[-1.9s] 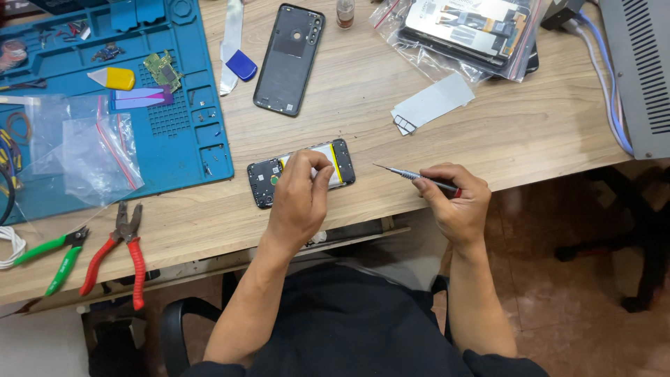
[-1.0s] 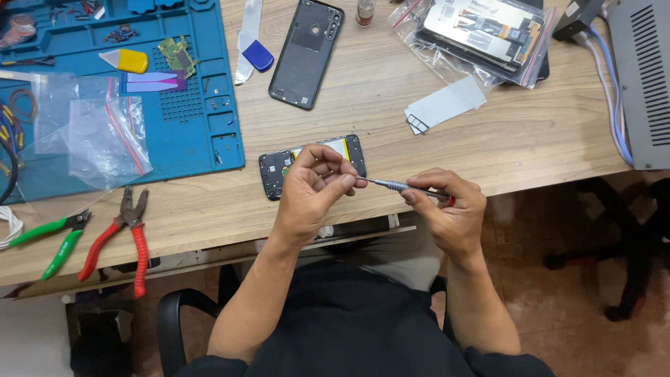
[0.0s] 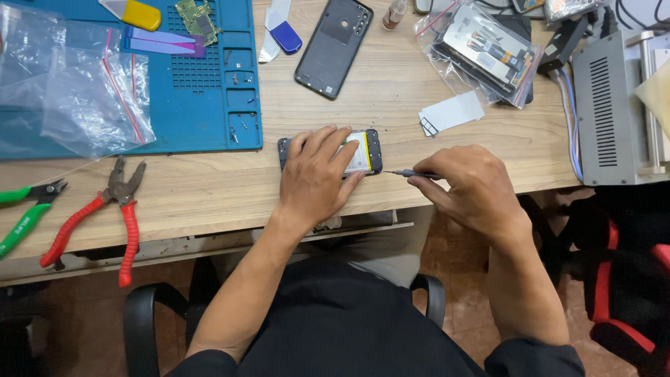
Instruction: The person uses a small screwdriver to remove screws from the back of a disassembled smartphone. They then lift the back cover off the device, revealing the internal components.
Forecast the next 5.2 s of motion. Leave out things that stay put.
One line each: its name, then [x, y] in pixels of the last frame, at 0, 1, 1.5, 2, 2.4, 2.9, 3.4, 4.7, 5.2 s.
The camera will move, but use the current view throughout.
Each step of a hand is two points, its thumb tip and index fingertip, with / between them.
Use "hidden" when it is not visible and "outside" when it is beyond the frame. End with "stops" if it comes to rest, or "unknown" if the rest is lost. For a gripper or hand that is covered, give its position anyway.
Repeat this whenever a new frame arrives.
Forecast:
small precision screwdriver with red cap: [424, 175] [409, 172] [410, 167] stops
right hand: [417, 173]/[418, 169] [397, 170]/[406, 172] [397, 173]/[406, 160] [398, 162]/[407, 159] [400, 163]/[402, 157] [400, 167]/[413, 160] [400, 165]/[420, 160] [397, 171]/[403, 153] [399, 168]/[406, 155]

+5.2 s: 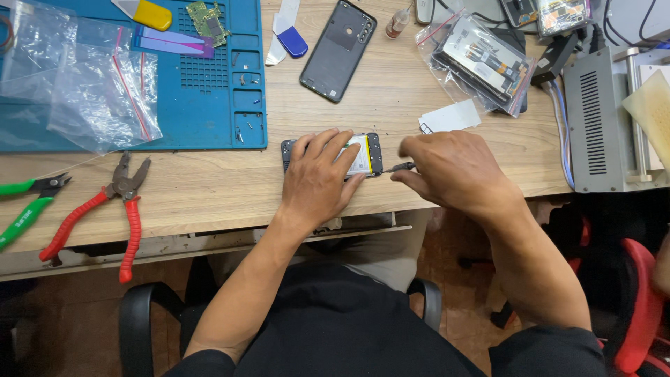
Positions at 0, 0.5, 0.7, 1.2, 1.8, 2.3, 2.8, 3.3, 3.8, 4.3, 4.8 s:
opened smartphone with exposed battery: [333, 158] [332, 159] [332, 158] [334, 159] [340, 156] [350, 156] [366, 160] [381, 181] [385, 192] [386, 189] [375, 203]
small precision screwdriver with red cap: [411, 165] [412, 166] [412, 166] [456, 146] [453, 162] [454, 168] [422, 205] [444, 198] [454, 195] [450, 192] [441, 204]
left hand: [363, 175]/[357, 146] [363, 174]/[358, 146] [362, 175]/[357, 146] [363, 175]/[359, 146] [363, 180]/[366, 128] [372, 181]/[372, 129] [392, 139]/[355, 107] [337, 152]/[339, 138] [342, 168]/[345, 156] [344, 172]/[346, 158] [344, 164]/[342, 179]
right hand: [402, 170]/[408, 158] [404, 173]/[414, 160] [404, 169]/[419, 163] [447, 147]/[454, 132] [449, 170]/[455, 155] [445, 174]/[454, 159] [399, 198]/[388, 178] [412, 192]/[402, 186] [419, 193]/[404, 179] [416, 183]/[405, 169] [408, 197]/[402, 184]

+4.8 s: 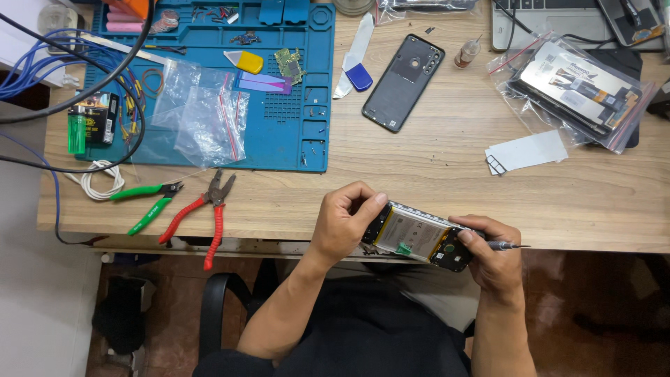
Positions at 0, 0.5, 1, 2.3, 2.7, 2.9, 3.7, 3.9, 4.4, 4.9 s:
opened smartphone with exposed battery: [421, 235] [424, 223] [424, 205] [366, 215] [368, 213] [370, 212] [374, 211] [376, 211] [380, 220] [380, 220]
small precision screwdriver with red cap: [498, 245] [501, 227] [498, 216] [439, 201] [428, 186] [491, 176] [469, 177] [475, 183] [454, 214] [444, 214]
left hand: [388, 195]/[386, 209] [361, 182]/[386, 192] [374, 186]/[395, 171] [342, 179]/[390, 171] [355, 184]/[394, 174] [361, 187]/[382, 161] [371, 188]/[386, 163] [379, 197]/[350, 152] [401, 202]/[397, 186] [406, 200]/[404, 194]
right hand: [461, 233]/[456, 217] [463, 216]/[461, 203] [465, 202]/[463, 191] [437, 211]/[442, 199] [421, 186]/[425, 182] [489, 173]/[495, 171] [467, 176]/[470, 173] [474, 182]/[477, 177] [453, 218]/[461, 208] [444, 217]/[450, 207]

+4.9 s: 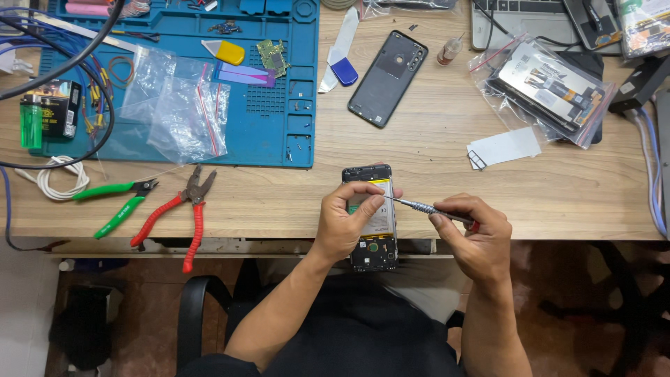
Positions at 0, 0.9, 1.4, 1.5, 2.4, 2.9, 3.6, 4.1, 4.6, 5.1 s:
small precision screwdriver with red cap: [431, 210] [429, 213] [425, 203] [422, 202] [418, 193] [417, 193] [418, 193] [419, 196] [460, 187] [477, 185]
left hand: [395, 197]/[393, 191] [398, 206]/[396, 199] [379, 208]/[372, 164] [378, 206]/[374, 167] [379, 209]/[379, 170] [382, 211]/[381, 173] [380, 212]/[381, 172] [382, 212]/[383, 174] [376, 205]/[376, 173] [382, 213]/[380, 168]
right hand: [431, 214]/[437, 204] [429, 217]/[436, 207] [424, 205]/[428, 200] [416, 201]/[419, 200] [408, 193]/[431, 194] [412, 196]/[423, 191] [413, 197]/[423, 190] [411, 198]/[421, 193] [454, 187]/[464, 183] [472, 184]/[479, 181]

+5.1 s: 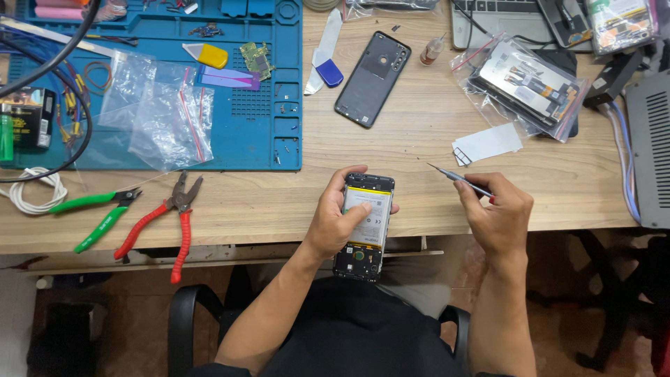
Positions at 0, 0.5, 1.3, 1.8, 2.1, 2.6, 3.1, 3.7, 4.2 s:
opened smartphone with exposed battery: [364, 227] [368, 226] [362, 228] [382, 233] [387, 230] [383, 230] [365, 221] stops
small precision screwdriver with red cap: [464, 181] [455, 185] [446, 191] [438, 194] [441, 195] [439, 172] [434, 197] [425, 206] [422, 207]
left hand: [373, 212]/[369, 168] [380, 205]/[376, 169] [374, 200]/[370, 163] [403, 216]/[388, 150] [406, 213]/[392, 149] [398, 208]/[382, 153] [393, 189]/[397, 185] [393, 193]/[391, 190] [391, 194]/[388, 193]
right hand: [459, 181]/[466, 178] [453, 184]/[458, 179] [442, 190]/[450, 185] [438, 194]/[444, 192] [438, 195]/[444, 193] [437, 172]/[442, 171] [431, 200]/[440, 193] [422, 207]/[429, 202] [417, 211]/[424, 204]

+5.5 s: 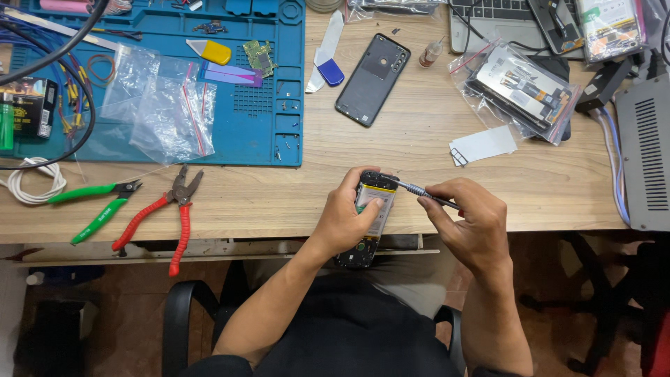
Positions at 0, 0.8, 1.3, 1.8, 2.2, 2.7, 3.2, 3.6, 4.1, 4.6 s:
opened smartphone with exposed battery: [367, 220] [369, 220] [369, 221] [369, 222] [368, 222] [370, 227] [317, 244] [281, 238] [348, 163] [375, 140]
small precision screwdriver with red cap: [423, 193] [422, 191] [422, 190] [423, 189] [420, 190] [422, 195] [386, 165] [322, 154] hidden hidden
left hand: [378, 200]/[381, 168] [380, 202]/[384, 170] [380, 201]/[382, 169] [380, 203]/[382, 171] [380, 202]/[382, 170] [379, 207]/[380, 176] [322, 218]/[314, 182] [230, 201]/[256, 185] [256, 169]/[289, 133] [381, 158]/[378, 120]
right hand: [423, 196]/[424, 189] [414, 187]/[434, 188] [416, 195]/[421, 187] [415, 190]/[430, 187] [415, 194]/[423, 186] [410, 195]/[423, 193] [391, 172]/[385, 164] [328, 164]/[323, 158] [391, 182]/[405, 145] [436, 100]/[421, 92]

